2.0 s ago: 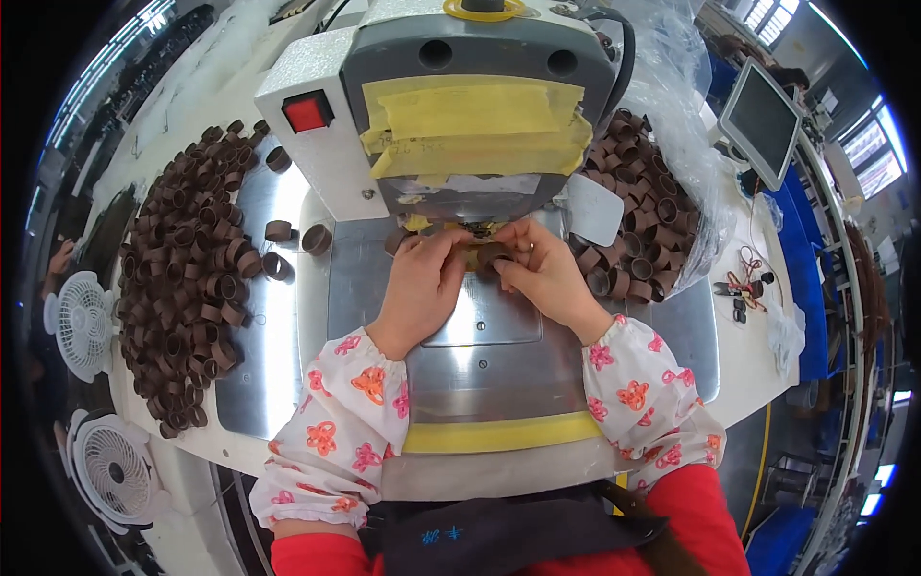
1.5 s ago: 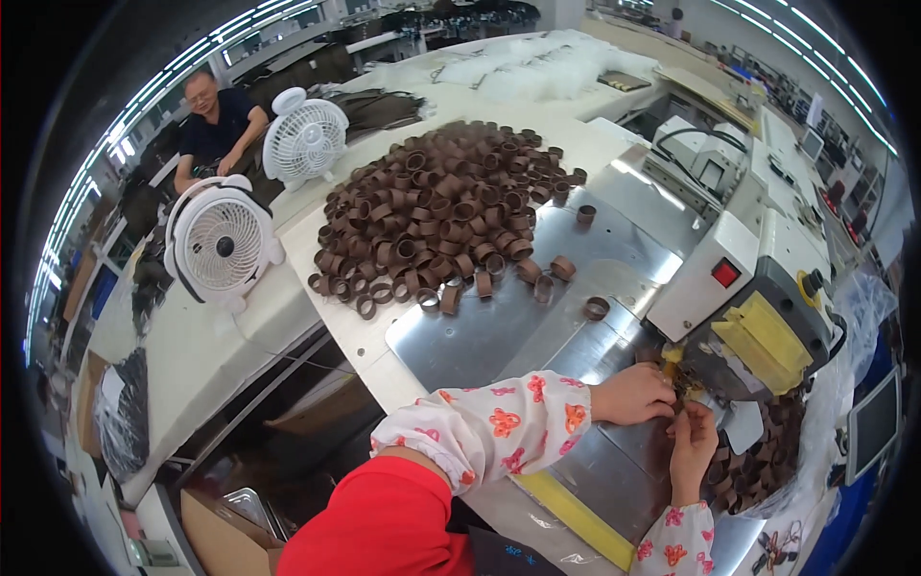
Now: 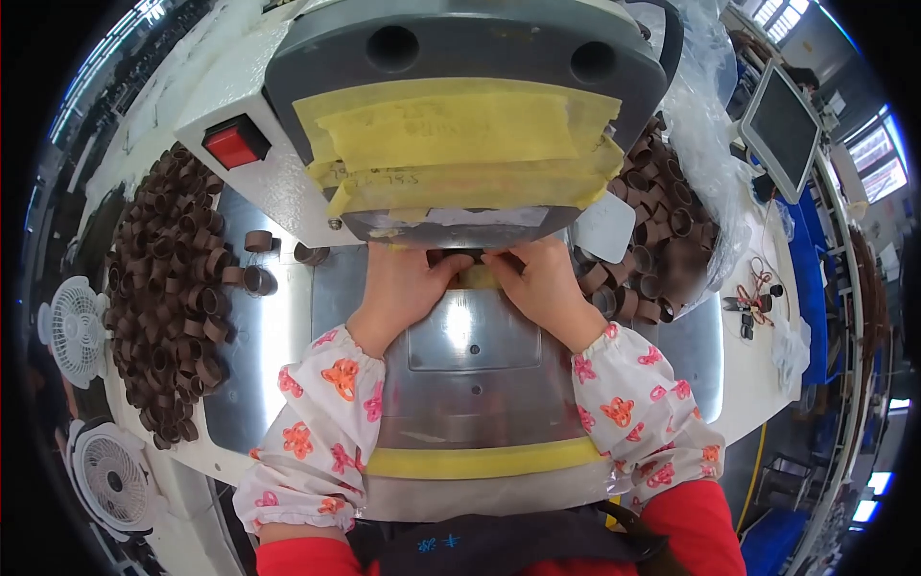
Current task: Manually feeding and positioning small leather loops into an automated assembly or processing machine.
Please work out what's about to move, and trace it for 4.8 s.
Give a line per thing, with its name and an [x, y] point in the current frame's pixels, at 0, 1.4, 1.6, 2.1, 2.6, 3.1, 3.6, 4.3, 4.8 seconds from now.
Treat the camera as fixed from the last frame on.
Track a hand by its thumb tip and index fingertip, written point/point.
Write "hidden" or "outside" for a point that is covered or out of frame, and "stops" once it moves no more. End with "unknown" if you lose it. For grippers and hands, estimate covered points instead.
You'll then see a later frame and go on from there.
brown leather loop: [472, 258] [476, 246] [491, 241] [520, 285] [499, 277] [486, 278] [427, 277] [471, 327] [481, 268]
left hand: [464, 263]/[457, 240] [461, 256]/[454, 228] [481, 256]/[470, 226] [505, 301]/[489, 284] [490, 292]/[477, 275] [481, 294]/[466, 277] [458, 291]/[434, 286] [471, 280]/[477, 274] [469, 279]/[470, 260]
right hand: [500, 256]/[497, 252] [492, 248]/[493, 250] [503, 250]/[507, 245] [609, 475]/[594, 445] [591, 465]/[574, 445] [579, 416]/[570, 403] [580, 502]/[581, 492] [483, 347]/[478, 345] [500, 282]/[496, 266]

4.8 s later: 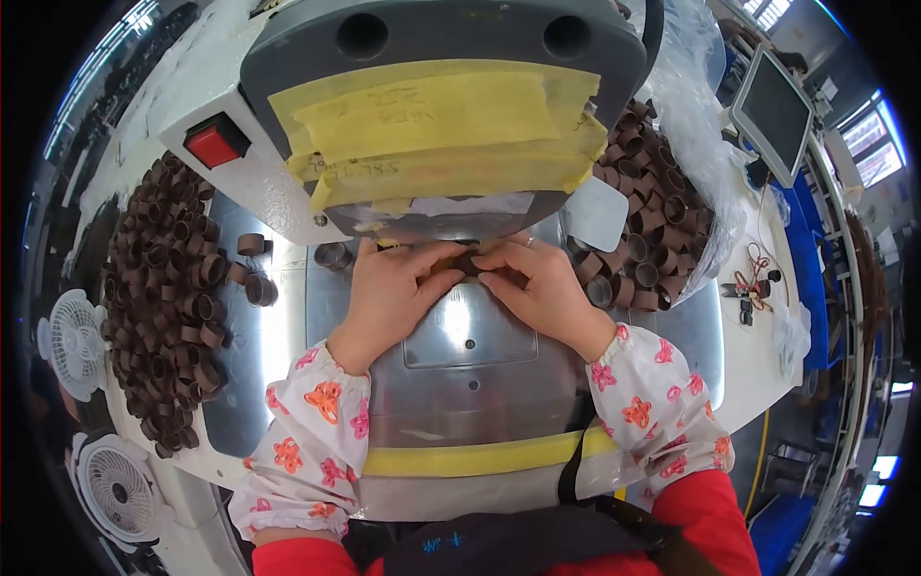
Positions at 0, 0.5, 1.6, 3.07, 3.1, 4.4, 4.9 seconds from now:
brown leather loop: [466, 264] hidden [462, 253] [318, 307] stops
brown leather loop: hidden hidden hidden [317, 250] [319, 246] [273, 250] [273, 250]
brown leather loop: hidden hidden hidden hidden hidden [521, 252] [481, 258]
left hand: [455, 275]/[455, 257] [448, 262]/[436, 244] [445, 259]/[437, 246] [383, 262]/[377, 253] [380, 261]/[375, 252] [436, 251]/[439, 232] [451, 256]/[445, 231]
right hand: [486, 277]/[481, 262] [491, 251]/[484, 246] [485, 250]/[486, 252] [589, 205]/[591, 202] [616, 192]/[619, 187] [518, 258]/[514, 250] [497, 255]/[495, 237]

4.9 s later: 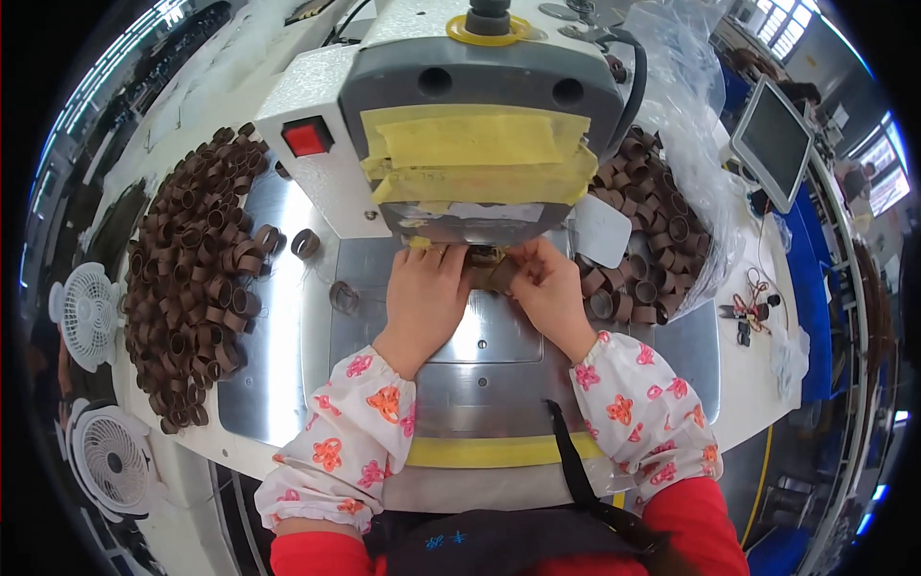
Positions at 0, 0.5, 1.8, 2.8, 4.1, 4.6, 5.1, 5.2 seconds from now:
left hand: [467, 270]/[463, 246] [443, 262]/[440, 255] [443, 255]/[446, 244] [438, 558]/[451, 547] [491, 551]/[502, 537] [481, 551]/[489, 537] outside outside/[427, 570]
right hand: [508, 273]/[507, 256] [501, 272]/[501, 258] [502, 253]/[497, 242] [527, 552]/[516, 539] [523, 543]/[527, 535] stops

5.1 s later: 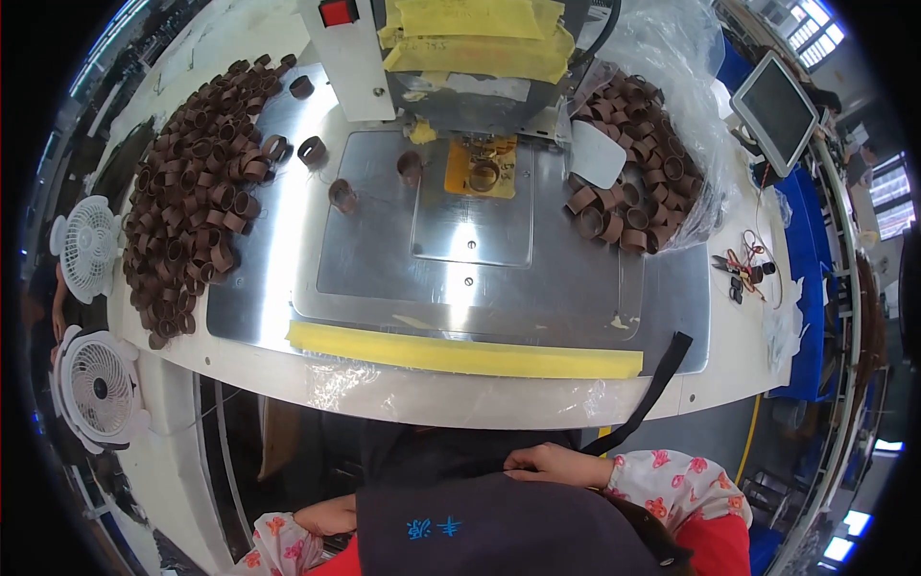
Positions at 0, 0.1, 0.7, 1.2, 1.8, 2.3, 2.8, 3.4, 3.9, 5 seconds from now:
left hand: [383, 513]/[397, 509] [386, 506]/[402, 498] [401, 484]/[410, 479] [422, 218]/[432, 182] [457, 184]/[459, 167] [463, 174]/[464, 162] [472, 199]/[466, 192] [469, 200]/[465, 188] [471, 185]/[459, 177] [467, 183]/[460, 159]
right hand: [503, 476]/[508, 472] [504, 473]/[510, 471] [508, 476]/[508, 468] [515, 263]/[518, 245] [502, 201]/[499, 177] [501, 186]/[501, 182] [498, 191]/[503, 186] [488, 202]/[492, 184] [500, 183]/[500, 179] [499, 178]/[501, 180]

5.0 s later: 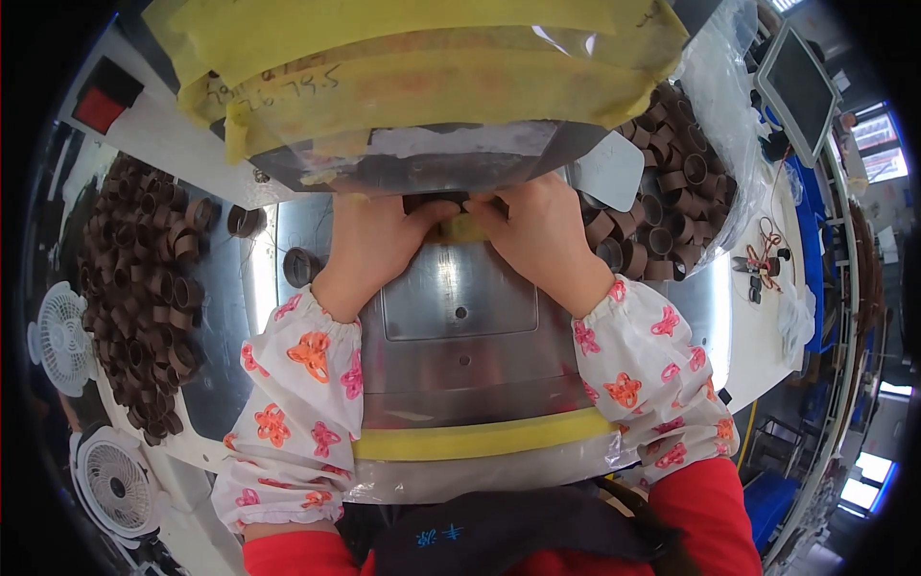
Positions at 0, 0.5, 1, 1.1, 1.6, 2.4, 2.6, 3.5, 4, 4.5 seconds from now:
brown leather loop: [458, 202] [455, 183] [461, 202] [463, 207] [470, 229] hidden hidden hidden hidden [434, 253]
left hand: [443, 208]/[430, 178] [454, 190]/[440, 171] [508, 237]/[489, 225] [505, 225]/[491, 218] [447, 221]/[443, 214] [443, 207]/[437, 199] [443, 211]/[438, 198] [432, 211]/[433, 191] [445, 214]/[443, 190] [435, 256]/[423, 234]
right hand: [485, 200]/[489, 203] [480, 191]/[485, 188] [507, 196]/[510, 191] [511, 195]/[511, 187] [483, 252]/[476, 237] [484, 203]/[479, 189] [486, 202]/[479, 184] [479, 209]/[486, 204] [488, 198]/[496, 199] [461, 252]/[466, 240]

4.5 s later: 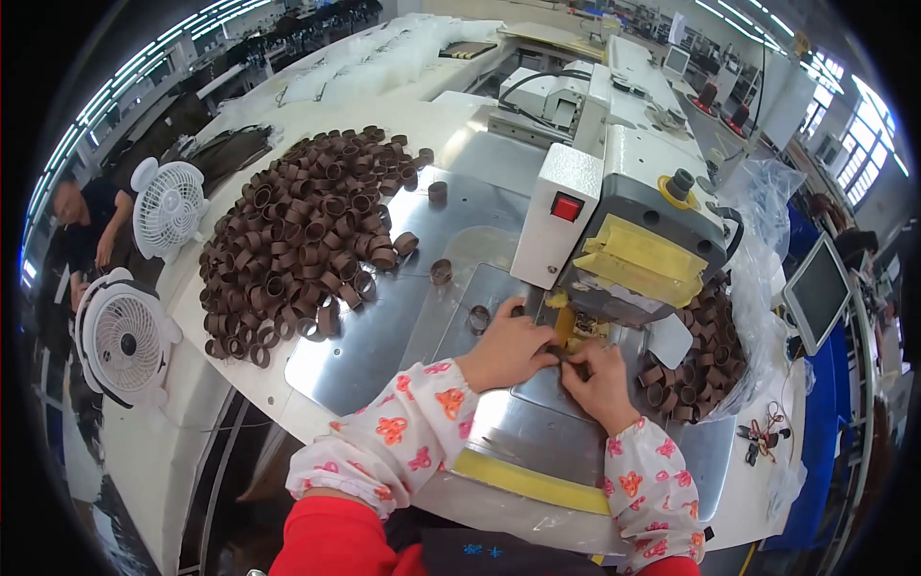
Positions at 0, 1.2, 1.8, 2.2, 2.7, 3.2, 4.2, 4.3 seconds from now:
brown leather loop: [558, 354] hidden hidden [535, 301] stops
brown leather loop: hidden hidden [628, 337] [587, 343] [581, 352] [582, 347] [581, 336] [582, 334]
left hand: [550, 359]/[548, 343] [539, 337]/[558, 311] [564, 321]/[561, 317] [580, 353]/[573, 340] [575, 352]/[569, 349] [574, 347]/[574, 335] [570, 331]/[560, 323] [570, 331]/[560, 323]
right hand: [566, 364]/[572, 358] [677, 289]/[675, 280] [641, 333]/[643, 325] [594, 344]/[602, 332] [596, 347]/[596, 330] [582, 361]/[584, 344] [596, 338]/[599, 337] [597, 338]/[600, 337]

